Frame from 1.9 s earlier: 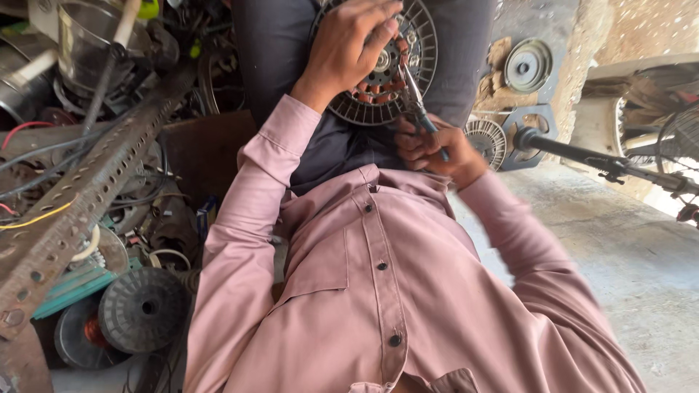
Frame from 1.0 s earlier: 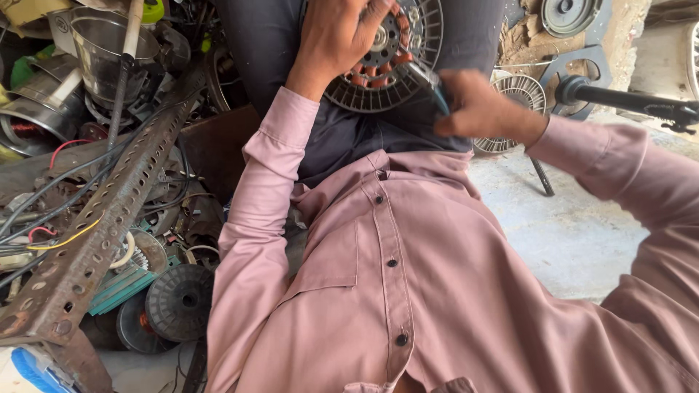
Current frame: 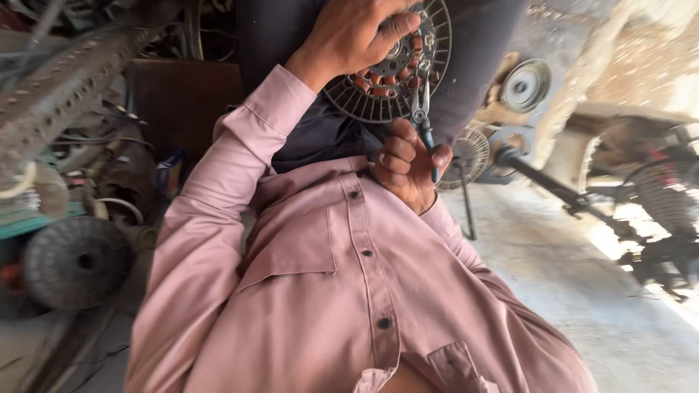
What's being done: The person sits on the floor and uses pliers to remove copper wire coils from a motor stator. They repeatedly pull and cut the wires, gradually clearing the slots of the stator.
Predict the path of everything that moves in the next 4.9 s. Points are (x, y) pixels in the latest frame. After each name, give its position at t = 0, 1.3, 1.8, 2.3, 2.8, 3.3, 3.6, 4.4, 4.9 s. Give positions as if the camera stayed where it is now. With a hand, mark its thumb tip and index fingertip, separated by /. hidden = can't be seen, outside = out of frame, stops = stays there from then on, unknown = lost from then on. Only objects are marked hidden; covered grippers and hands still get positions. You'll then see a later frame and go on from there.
blue-handled long-nose pliers: (423, 123) (429, 109) (419, 126) outside outside outside (406, 143) (397, 127) (389, 110)
motor stator with copper coils: (386, 55) (377, 61) (379, 70) (377, 75) (363, 82) (372, 74) (368, 59) (370, 56) (376, 61)
left hand: (412, 22)/(408, 13) (415, 24)/outside (407, 37)/(408, 8) (408, 42)/(406, 9) (396, 49)/(392, 17) (400, 38)/(403, 5) (410, 33)/(413, 12) (403, 29)/(393, 29) (408, 28)/(415, 7)
right hand: (433, 162)/(414, 144) (423, 153)/(424, 129) (427, 174)/(407, 145) (539, 34)/(515, 4) outside (511, 76)/(478, 21) (426, 189)/(398, 158) (397, 167)/(391, 137) (389, 156)/(385, 138)

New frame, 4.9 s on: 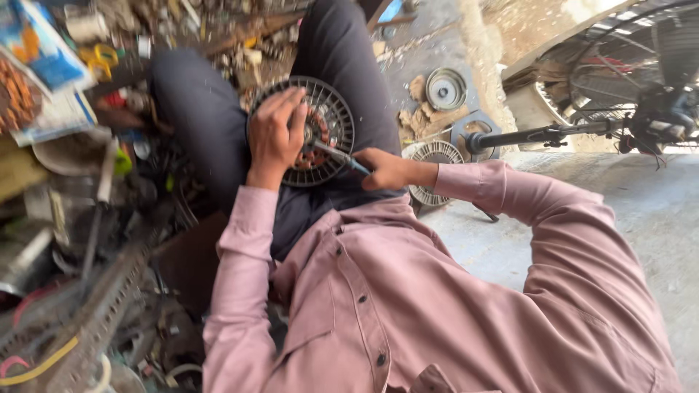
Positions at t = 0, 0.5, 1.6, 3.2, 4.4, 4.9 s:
blue-handled long-nose pliers: (344, 158) (351, 162) (351, 135) (363, 13) (356, 152) (345, 160)
left hand: (306, 105)/(303, 90) (308, 109)/(305, 95) (306, 99)/(301, 107) (306, 110)/(293, 93) (299, 102)/(310, 113) (305, 107)/(305, 99)
right hand: (367, 189)/(357, 178) (375, 180)/(356, 180) (372, 167)/(375, 141) outside/(344, 14) (377, 178)/(365, 168) (368, 182)/(356, 172)

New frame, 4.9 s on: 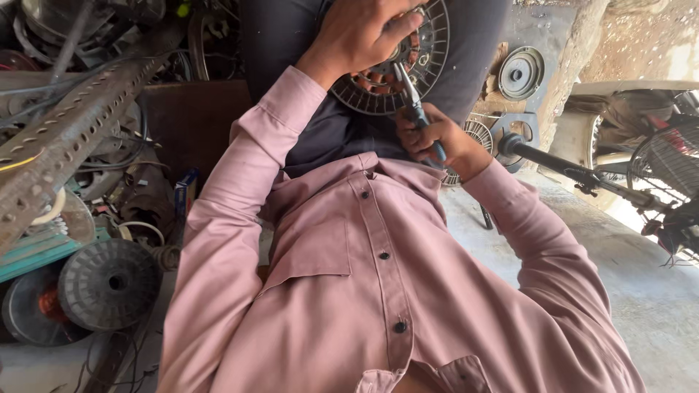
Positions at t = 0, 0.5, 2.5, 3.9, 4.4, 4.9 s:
blue-handled long-nose pliers: (414, 105) (422, 89) (417, 123) (419, 93) (419, 93) outside
left hand: (416, 16)/(414, 7) outside (415, 8)/(412, 10) outside outside (412, 2)/outside
right hand: (426, 141)/(418, 124) (434, 110)/(433, 92) (421, 156)/(408, 134) (422, 140)/(419, 118) (423, 129)/(426, 108) (483, 12)/outside

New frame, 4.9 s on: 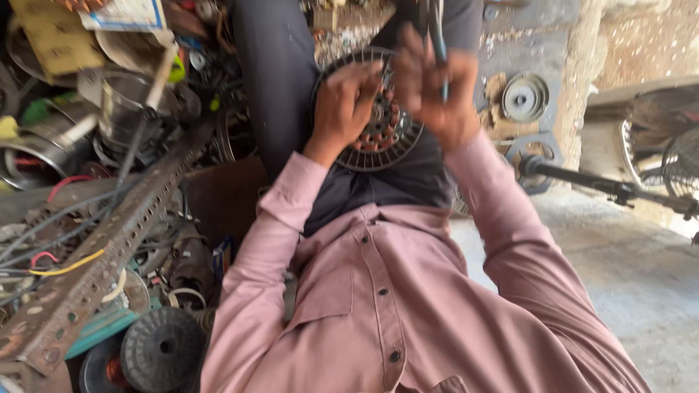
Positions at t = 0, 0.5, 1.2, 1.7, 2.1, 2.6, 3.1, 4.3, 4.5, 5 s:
blue-handled long-nose pliers: (436, 33) (439, 48) (444, 140) (419, 161) (406, 155) (401, 146) (406, 139) (435, 54) (443, 33) (423, 151)
motor stator with copper coils: (369, 119) (368, 118) (365, 112) (366, 113) (368, 110) (365, 115) (367, 111) (367, 111) (367, 108) (372, 101)
left hand: (379, 76)/(381, 64) (375, 71)/(376, 59) (374, 64)/(377, 57) (391, 80)/(392, 58) (384, 73)/(380, 76) (378, 73)/(381, 61) (378, 72)/(384, 54) (371, 72)/(370, 52) (374, 72)/(373, 52) (400, 64)/(390, 65)
right hand: (439, 72)/(415, 39) (452, 104)/(420, 66) (458, 169)/(461, 148) (442, 197)/(424, 181) (413, 189)/(408, 174) (417, 184)/(409, 170) (418, 172)/(415, 160) unknown

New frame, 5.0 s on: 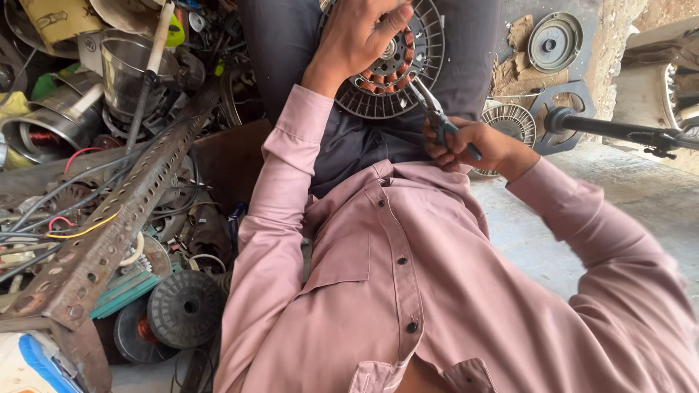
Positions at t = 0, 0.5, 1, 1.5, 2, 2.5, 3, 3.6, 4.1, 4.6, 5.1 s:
blue-handled long-nose pliers: (437, 114) (425, 105) (419, 99) (422, 105) (428, 90) (445, 37) outside (431, 124) (440, 110) (423, 114) (420, 102)
left hand: (409, 13)/(399, 16) (404, 16)/(398, 13) (403, 20)/(402, 2) (407, 24)/(404, 1) (400, 18)/(396, 12) (389, 25)/(391, 8) (389, 15)/outside (409, 18)/(406, 2) (405, 19)/outside stops
right hand: (461, 151)/(438, 137) (438, 142)/(427, 128) (438, 132)/(422, 122) (452, 146)/(418, 129) (448, 119)/(454, 95) (456, 96)/(450, 79) (482, 27)/(443, 6) (455, 154)/(431, 145) (467, 139)/(447, 136) (434, 138)/(428, 122) (430, 149)/(420, 130)

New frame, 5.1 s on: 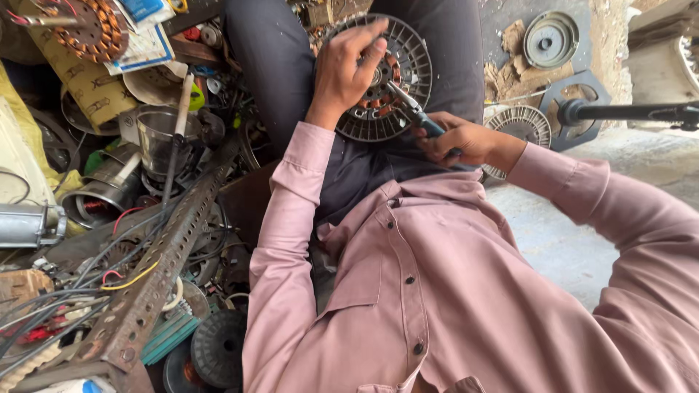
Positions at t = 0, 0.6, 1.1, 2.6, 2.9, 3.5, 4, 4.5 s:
blue-handled long-nose pliers: (418, 112) (435, 89) outside (423, 120) (412, 112) (438, 53) outside hidden
motor stator with copper coils: (369, 83) (366, 78) (361, 88) (365, 80) (362, 81) (367, 79) (369, 81) (327, 62)
left hand: (385, 39)/(385, 21) (371, 37)/(378, 9) (349, 49)/(353, 32) (383, 45)/(381, 54) (382, 47)/(375, 48) (381, 43)/(379, 30) (390, 128)/(388, 34) (364, 116)/(305, 24)
right hand: (436, 155)/(423, 139) (457, 138)/(442, 118) outside (444, 152)/(430, 139) (438, 143)/(417, 133) (447, 96)/(446, 85) (469, 11)/(443, 2) outside

